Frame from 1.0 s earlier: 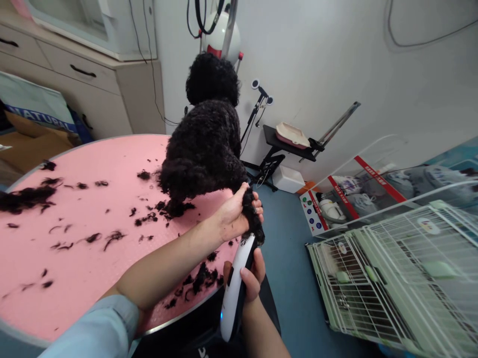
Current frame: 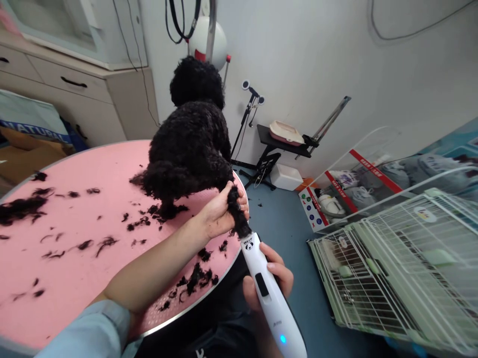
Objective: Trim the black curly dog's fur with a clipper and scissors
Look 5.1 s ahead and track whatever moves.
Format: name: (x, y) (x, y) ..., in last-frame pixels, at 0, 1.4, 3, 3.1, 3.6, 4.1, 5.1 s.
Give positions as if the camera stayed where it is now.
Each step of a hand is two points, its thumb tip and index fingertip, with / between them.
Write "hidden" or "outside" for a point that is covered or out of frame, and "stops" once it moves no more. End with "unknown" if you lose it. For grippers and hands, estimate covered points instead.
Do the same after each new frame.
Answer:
white and black pet clipper: (267, 292) (251, 291) (239, 287) (240, 287) (245, 284) (250, 281) (225, 245)
left hand: (233, 182)/(239, 194) (232, 179)/(233, 191) (232, 179)/(233, 193) (232, 179)/(234, 193) (234, 180)/(234, 194) (234, 179)/(234, 193) (213, 198)/(212, 205)
right hand: (247, 275)/(266, 268) (232, 280)/(252, 267) (236, 268)/(232, 255) (236, 266)/(233, 253) unknown

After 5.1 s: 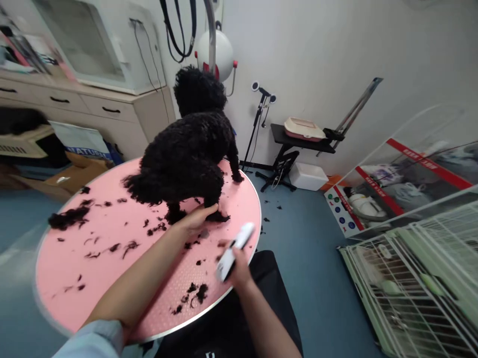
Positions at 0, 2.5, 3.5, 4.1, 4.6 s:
white and black pet clipper: (235, 252) (273, 231) (269, 240) (259, 241) (272, 233)
left hand: (220, 204)/(220, 211) (216, 204)/(208, 215) stops
right hand: (236, 245)/(228, 245) (259, 228)/(265, 221) (253, 236)/(263, 228) (243, 244)/(257, 229) (261, 231)/(267, 224)

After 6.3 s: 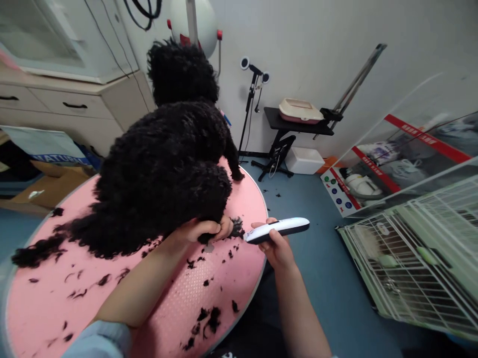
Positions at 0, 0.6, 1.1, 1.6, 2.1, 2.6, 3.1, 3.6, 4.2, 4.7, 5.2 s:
white and black pet clipper: (278, 230) (270, 251) (279, 232) (274, 213) (279, 207) (275, 204) (266, 204) (272, 219) (265, 215) (266, 209) (256, 218)
black curly dog: hidden hidden (170, 169) (171, 170) (172, 170) (169, 170) (170, 171) (170, 171) (167, 170) (169, 168) (161, 157)
right hand: (271, 229)/(268, 223) (248, 243)/(263, 235) (263, 228)/(271, 221) (262, 218)/(267, 205) (267, 214)/(269, 201) (260, 209)/(263, 202) (258, 200)/(255, 203) (254, 219)/(260, 210) (260, 222)/(258, 207) (261, 215)/(258, 204) (249, 217)/(249, 212)

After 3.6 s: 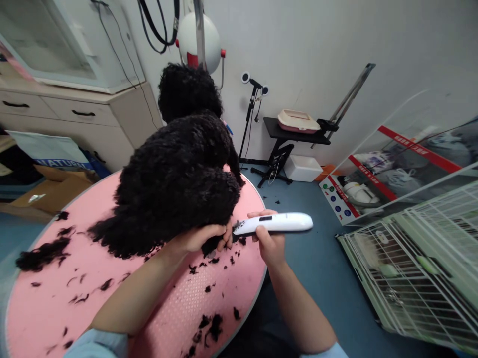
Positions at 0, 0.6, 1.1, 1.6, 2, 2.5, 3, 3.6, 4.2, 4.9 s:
white and black pet clipper: (273, 224) (266, 220) (267, 215) (257, 223) (261, 230) (262, 239) (268, 257) (285, 257) (262, 234) (258, 236)
black curly dog: (178, 177) (176, 176) (178, 175) (171, 164) (181, 170) stops
left hand: (226, 228)/(225, 242) (224, 233)/(222, 246) (222, 225)/(226, 236) (185, 219)/(204, 226) (194, 226)/(213, 233) (196, 224)/(215, 231) (199, 226)/(218, 233) (198, 225)/(217, 236) (200, 230)/(216, 243) (198, 230)/(216, 243)
right hand: (256, 224)/(261, 215) (262, 227)/(260, 212) (263, 220)/(259, 209) (251, 222)/(251, 218) (245, 238)/(248, 223) (262, 236)/(255, 231) (248, 256)/(252, 239) (262, 260)/(268, 243) (260, 255)/(247, 229) (255, 234)/(251, 230)

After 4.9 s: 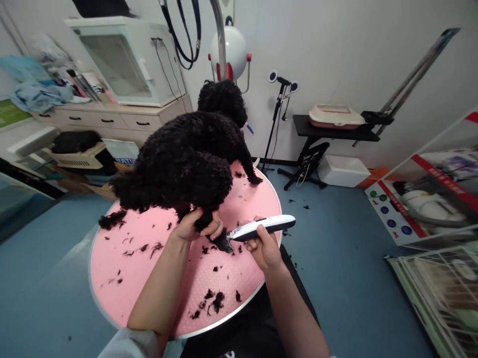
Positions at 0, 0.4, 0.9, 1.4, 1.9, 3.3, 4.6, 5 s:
white and black pet clipper: (261, 227) (263, 223) (285, 248) (276, 234) (284, 230) (269, 223) (258, 251) (279, 241)
left hand: (202, 209)/(217, 223) (200, 208)/(218, 221) (210, 209)/(218, 228) stops
right hand: (257, 224)/(256, 221) (255, 224)/(257, 217) (267, 249)/(272, 235) (262, 243)/(265, 227) (271, 235)/(276, 221) (268, 224)/(263, 215) (230, 248)/(252, 233) (262, 237)/(270, 223)

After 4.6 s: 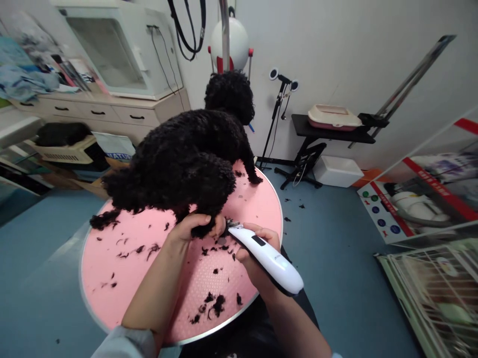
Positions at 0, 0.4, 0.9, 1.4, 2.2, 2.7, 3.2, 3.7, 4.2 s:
white and black pet clipper: (264, 256) (285, 244) (283, 238) (273, 252) (273, 338) (254, 338) (243, 334) (241, 320) (254, 336)
black curly dog: (188, 157) (185, 158) (187, 161) (189, 155) (203, 166) stops
left hand: (211, 221)/(218, 233) (208, 218)/(209, 236) (210, 216)/(213, 232) (212, 199)/(222, 226) (246, 200)/(241, 219) (248, 199)/(241, 214) (254, 201)/(247, 213) (256, 201)/(249, 210) (254, 197)/(245, 210)
right hand: (235, 252)/(257, 236) (268, 241)/(274, 225) (263, 246)/(270, 227) (274, 253)/(268, 242) (248, 299)/(270, 303) (234, 304)/(255, 307) (230, 300)/(235, 297) (235, 288)/(242, 300) (232, 299)/(258, 311)

